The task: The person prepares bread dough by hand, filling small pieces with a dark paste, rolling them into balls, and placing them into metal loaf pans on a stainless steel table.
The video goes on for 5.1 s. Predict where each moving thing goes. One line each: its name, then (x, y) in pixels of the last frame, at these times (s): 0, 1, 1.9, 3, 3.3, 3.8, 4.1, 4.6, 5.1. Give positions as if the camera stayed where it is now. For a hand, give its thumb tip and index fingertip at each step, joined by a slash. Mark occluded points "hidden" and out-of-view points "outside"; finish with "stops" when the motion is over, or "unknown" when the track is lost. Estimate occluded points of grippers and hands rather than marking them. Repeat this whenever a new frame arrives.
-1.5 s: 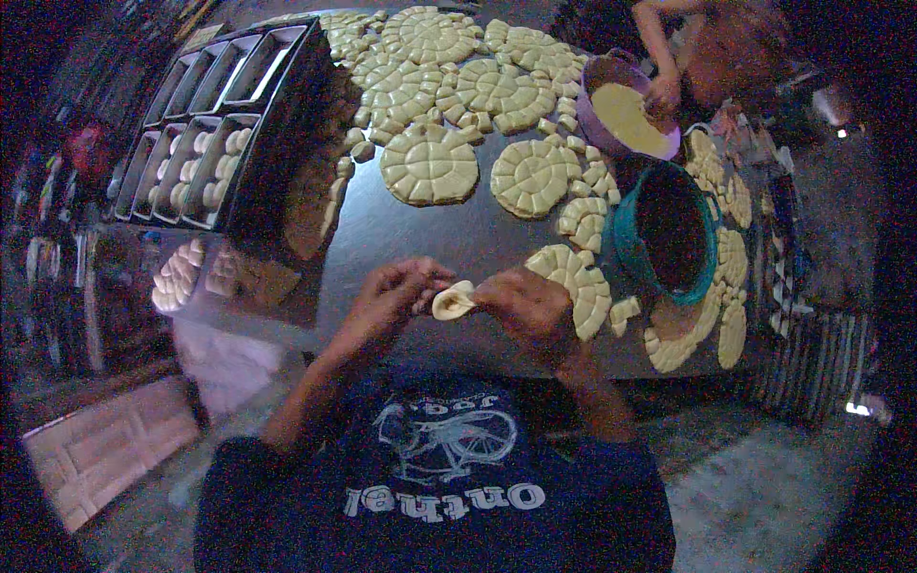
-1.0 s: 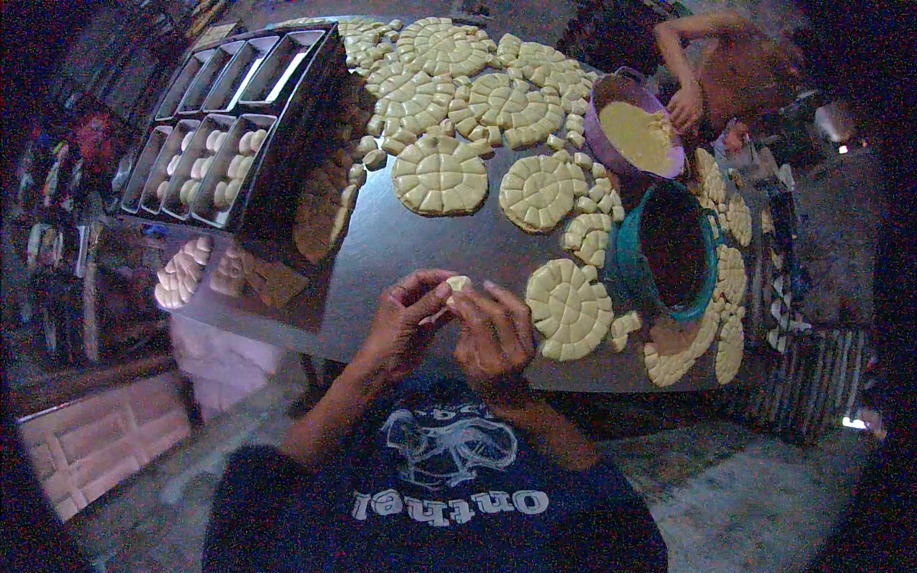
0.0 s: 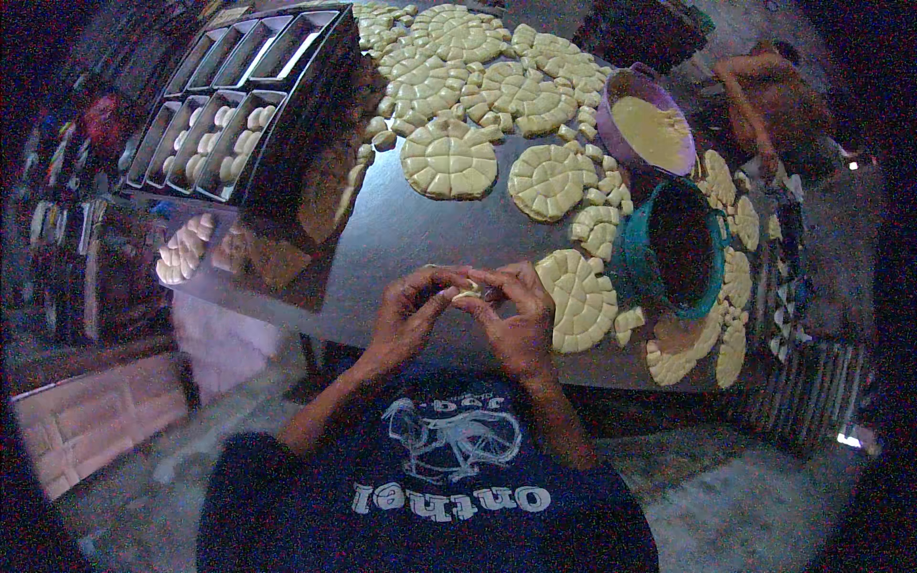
small dough piece: (622, 337) (622, 337) (625, 333) hidden hidden hidden (696, 321) (678, 273) (704, 272)
left hand: (456, 292)/(465, 282) (434, 257)/(416, 209) (372, 272)/(368, 255) (550, 277)/(556, 268) (585, 316)/(574, 281) (624, 384)/(621, 360) (628, 338)/(619, 322) (513, 305)/(511, 306) (532, 310)/(531, 309)
right hand: (467, 298)/(474, 274) (463, 294)/(459, 284) (617, 339)/(625, 335) (530, 345)/(534, 320) (556, 334)/(563, 309) (572, 364)/(572, 343) (645, 335)/(643, 316) (651, 280)/(641, 269) (670, 279)/(660, 264)

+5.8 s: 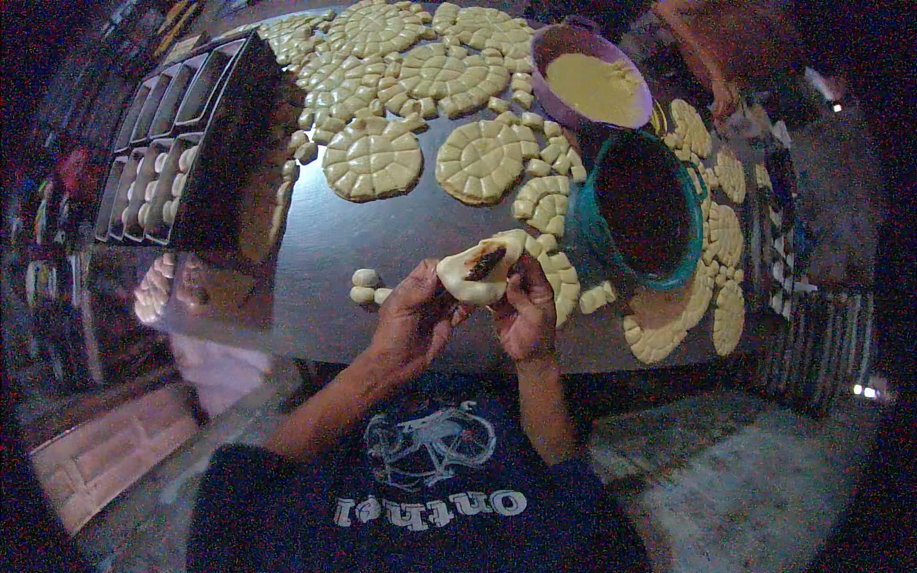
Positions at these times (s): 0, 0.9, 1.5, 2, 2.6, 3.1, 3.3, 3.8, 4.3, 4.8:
small dough piece: (480, 268) (379, 271) (378, 278) (384, 278) (384, 297) (377, 302) (377, 302) (398, 282) (391, 279) (391, 279)
small dough piece: (590, 301) (590, 301) (590, 301) (590, 301) (590, 301) (590, 301) (590, 301) (590, 301) (590, 297) (602, 326)
left hand: (428, 263)/(454, 272) (374, 249)/(391, 260) (375, 287)/(383, 264) (382, 277)/(395, 267) (376, 299)/(382, 295) (387, 310)/(370, 270) (387, 317)/(372, 267) (312, 286)/(302, 263) (337, 286)/(335, 263) (407, 296)/(409, 283)
right hand: (501, 282)/(514, 243) (418, 275)/(394, 257) (392, 278)/(397, 260) (400, 305)/(384, 288) (397, 302)/(397, 299) (404, 307)/(403, 296) (398, 316)/(389, 301) (408, 298)/(403, 284) (584, 305)/(587, 292) (601, 333)/(610, 320)

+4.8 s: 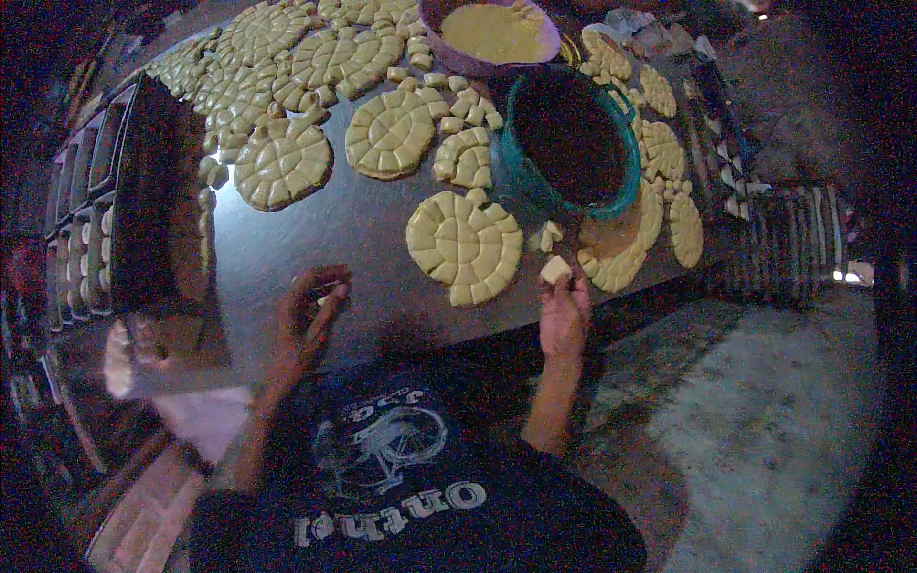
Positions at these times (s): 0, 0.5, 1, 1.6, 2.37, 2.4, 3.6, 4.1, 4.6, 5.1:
small dough piece: (555, 269) (572, 259) (593, 246) (560, 185) (457, 244) (450, 248) (315, 313) (309, 293) (308, 285) (323, 304)
left hand: (343, 291)/(343, 277) (528, 359)/(529, 315) (501, 301)/(493, 277) (370, 289)/(370, 285) (427, 258)/(451, 258) (420, 259)/(444, 260) (328, 283)/(347, 284) (326, 295)/(330, 272) (323, 285)/(329, 267) (335, 308)/(339, 293)
right hand: (556, 276)/(562, 262) (422, 340)/(419, 306) (569, 256)/(569, 228) (550, 193)/(536, 184) (469, 274)/(471, 199) (461, 279)/(463, 204) (379, 304)/(351, 294) (345, 295)/(345, 272) (349, 316)/(338, 294) (351, 291)/(344, 272)

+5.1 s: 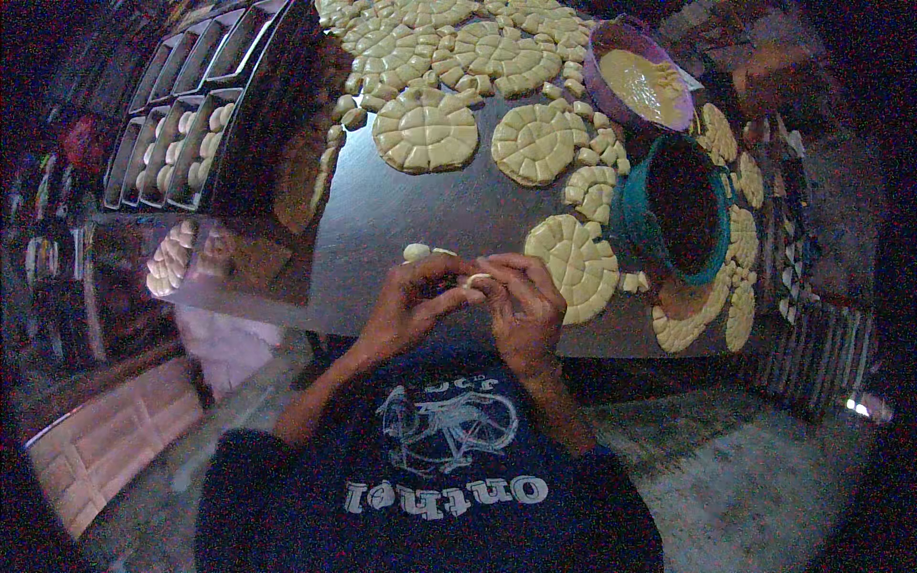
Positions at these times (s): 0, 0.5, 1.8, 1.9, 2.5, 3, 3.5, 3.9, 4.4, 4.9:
small dough piece: (477, 282) (455, 310) (470, 267) (470, 267) (470, 267) (470, 267) (470, 267) (470, 267) hidden hidden
small dough piece: (630, 282) (630, 282) (629, 278) (629, 283) (618, 273) (597, 255) (604, 85) (613, 96) (586, 129) (525, 226)
left hand: (471, 289)/(473, 276) (461, 309)/(453, 267) (382, 256)/(375, 233) (402, 252)/(397, 228) (604, 328)/(615, 299) (614, 283)/(611, 238) (425, 236)/(427, 233) (414, 237)/(418, 235) (502, 204)/(520, 206) (479, 227)/(495, 236)
right hand: (488, 278)/(489, 258) (475, 312)/(472, 306) (631, 283)/(637, 274) (627, 290)/(635, 281) (502, 297)/(503, 274) (549, 255)/(544, 232) (609, 92)/(601, 83) (617, 103)/(605, 97) (584, 144)/(576, 104) (536, 245)/(554, 187)

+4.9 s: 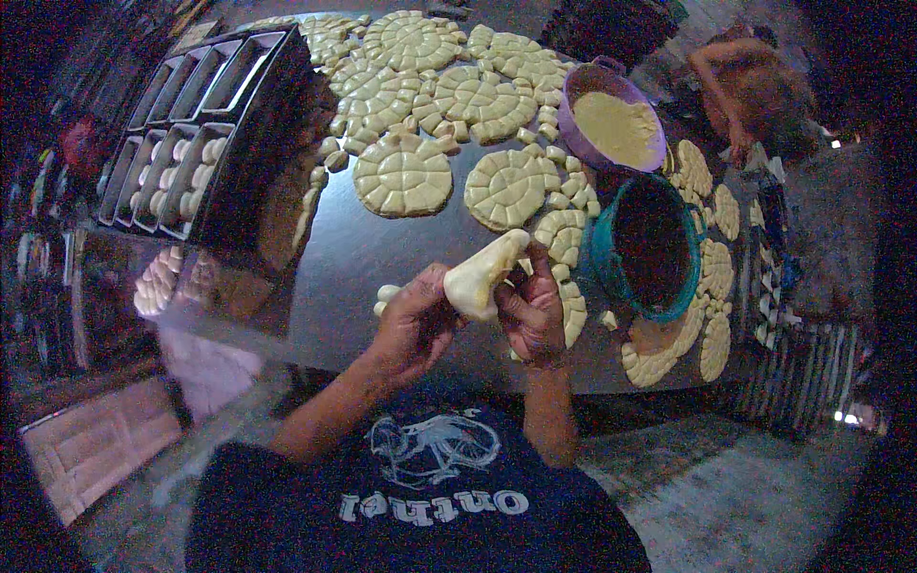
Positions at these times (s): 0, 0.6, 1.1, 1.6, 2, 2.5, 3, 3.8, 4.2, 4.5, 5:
filled dough ball: (411, 315) (411, 315) (411, 315) (411, 315) (411, 315) (411, 315) (411, 315) (411, 315) (415, 315) (419, 314) (450, 318)
small dough piece: (415, 298) (415, 298) (415, 298) (415, 298) (415, 298) (415, 298) (415, 298) (415, 298) (419, 298) (419, 300) (448, 306)
small dough piece: (483, 275) (447, 311) (424, 302) (416, 299) (418, 297) (426, 310) (426, 307) (436, 318) hidden hidden hidden
left hand: (443, 274)/(458, 282) (435, 314)/(435, 299) (413, 290)/(427, 283) (410, 300)/(418, 283) (412, 295)/(419, 279) (420, 321)/(424, 310) (435, 314)/(429, 272) (378, 319)/(382, 293) (398, 310)/(406, 288) (406, 302)/(414, 285) (442, 313)/(445, 299)
right hand: (497, 291)/(517, 236) (467, 320)/(461, 293) (446, 321)/(426, 297) (429, 299)/(435, 285) (429, 315)/(427, 299) (431, 312)/(434, 297) (448, 307)/(445, 287) (438, 330)/(442, 314) (415, 335)/(429, 286) (416, 324)/(419, 284) (448, 328)/(446, 298)

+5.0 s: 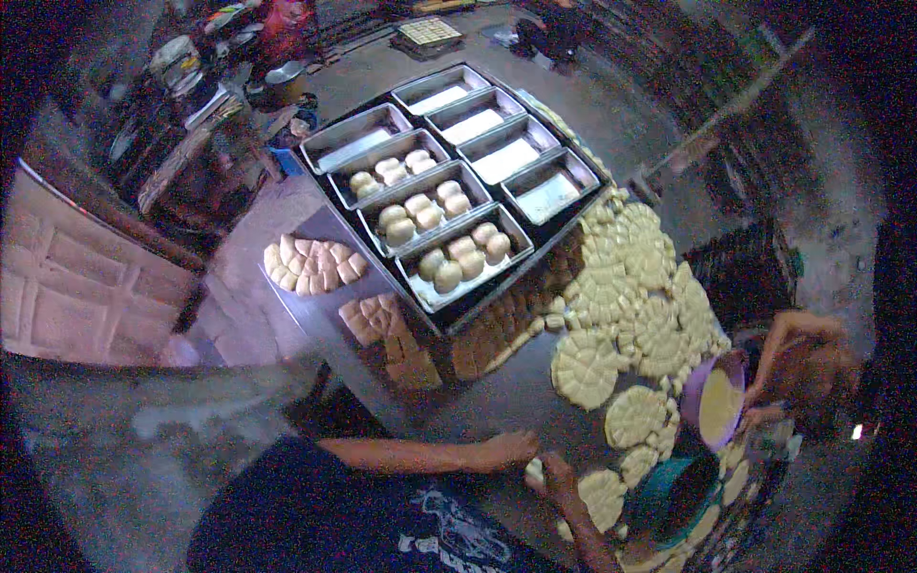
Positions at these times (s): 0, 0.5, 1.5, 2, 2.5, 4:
filled dough ball: (533, 474) (390, 203) hidden hidden hidden hidden
left hand: (523, 463)/(531, 453) (397, 212)/(396, 177) (366, 151)/(362, 132) (364, 151)/(365, 136) (291, 231)/(301, 217) outside/(610, 563)
right hand: (525, 479)/(539, 459) (415, 203)/(421, 177) (397, 136)/(390, 130) (402, 136)/(393, 129) (594, 262)/(604, 239) (564, 544)/(573, 536)

